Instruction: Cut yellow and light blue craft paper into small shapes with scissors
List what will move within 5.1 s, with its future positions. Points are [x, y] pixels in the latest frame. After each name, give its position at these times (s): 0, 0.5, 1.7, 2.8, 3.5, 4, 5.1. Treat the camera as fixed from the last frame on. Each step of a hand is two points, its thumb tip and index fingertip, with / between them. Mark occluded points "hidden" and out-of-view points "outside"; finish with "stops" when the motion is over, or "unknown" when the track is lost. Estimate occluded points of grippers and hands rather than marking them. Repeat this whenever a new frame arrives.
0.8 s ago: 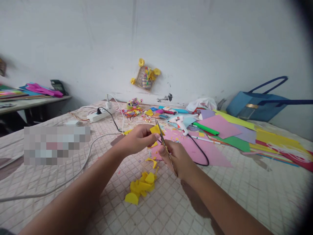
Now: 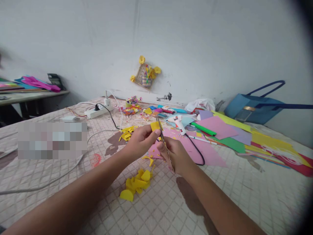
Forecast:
gold-handled scissors: [164, 141] [162, 141] [166, 147] [163, 143] [163, 142] [163, 143] [167, 138]
small yellow paper piece: [155, 126] [155, 127] [153, 131] [155, 126] [155, 127] [152, 128] [156, 132]
left hand: [160, 131]/[156, 141] [157, 129]/[154, 141] [156, 137]/[146, 146] [158, 130]/[155, 137] [156, 129]/[152, 137] [155, 131]/[150, 138] [154, 133]/[152, 141]
right hand: [155, 145]/[158, 151] [154, 146]/[160, 153] [157, 151]/[167, 156] [154, 146]/[159, 152] [154, 146]/[164, 153] [154, 147]/[165, 155] [158, 141]/[165, 151]

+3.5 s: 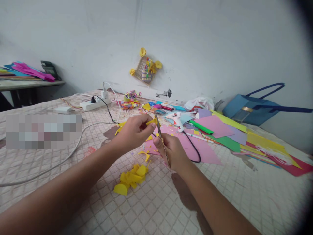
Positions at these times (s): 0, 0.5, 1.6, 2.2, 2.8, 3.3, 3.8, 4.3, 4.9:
gold-handled scissors: [161, 137] [160, 138] [164, 133] [169, 128] [173, 126] [173, 125] [178, 123] [185, 121] [218, 120]
small yellow paper piece: [153, 122] [150, 123] [153, 127] [153, 135] [156, 132] [156, 134] [146, 157] [151, 164] [151, 164]
left hand: [154, 124]/[149, 132] [153, 126]/[147, 132] [152, 128]/[149, 136] [154, 131]/[152, 140] [155, 141]/[164, 130] [154, 140]/[164, 131] [138, 164]/[153, 158] [136, 126]/[138, 126] [135, 124]/[137, 124]
right hand: [151, 140]/[161, 149] [150, 142]/[161, 150] [155, 136]/[162, 147] [157, 135]/[160, 140] [161, 133]/[162, 138] [161, 133]/[164, 140] [165, 131]/[169, 138] [172, 124]/[176, 134] [206, 118]/[205, 128]

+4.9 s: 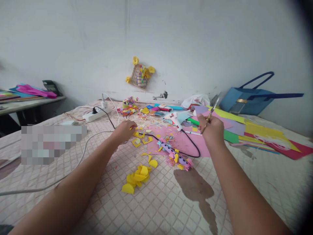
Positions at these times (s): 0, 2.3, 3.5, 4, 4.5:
gold-handled scissors: [210, 116] [205, 126] stops
pile of yellow paper petals: [137, 178] [137, 178] [137, 178] [137, 178] [150, 174]
left hand: [135, 128]/[137, 128] [140, 137]/[143, 137] [144, 158]/[146, 159] [137, 149]/[141, 139] [158, 187]/[162, 171]
right hand: [199, 115]/[200, 124] [198, 127]/[199, 130] [196, 132]/[201, 135] [197, 130]/[199, 131] [198, 129]/[200, 129]

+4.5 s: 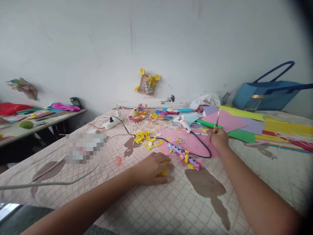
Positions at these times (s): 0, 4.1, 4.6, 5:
gold-handled scissors: [216, 127] [195, 115] [212, 108] [256, 99]
pile of yellow paper petals: [163, 173] [213, 146] stops
light blue paper sheet: [190, 119] [184, 119] [204, 104] [210, 102]
right hand: [208, 130]/[210, 130] [192, 118]/[193, 117] [205, 109]/[208, 108] [222, 106]/[231, 106]

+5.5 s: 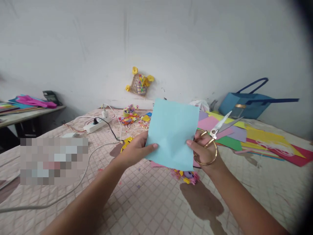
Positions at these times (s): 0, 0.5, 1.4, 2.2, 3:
gold-handled scissors: [214, 133] [213, 133] [213, 138] [191, 143] [170, 168]
light blue paper sheet: [173, 134] [164, 154] [167, 121] [143, 133] [138, 135]
left hand: [159, 145]/[160, 137] [142, 155]/[149, 151] [145, 137]/[147, 133] [155, 141]/[157, 156] [157, 149]/[160, 168]
right hand: [187, 140]/[196, 138] [187, 140]/[195, 137] [188, 140]/[194, 137] [176, 147]/[180, 145] [157, 178]/[158, 172]

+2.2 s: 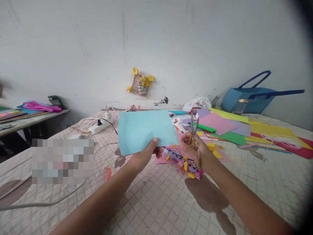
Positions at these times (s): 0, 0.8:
gold-handled scissors: [194, 138] [174, 163]
left hand: [158, 137]/[161, 151] [160, 144]/[164, 162]
right hand: [179, 143]/[183, 141] [162, 171]/[162, 167]

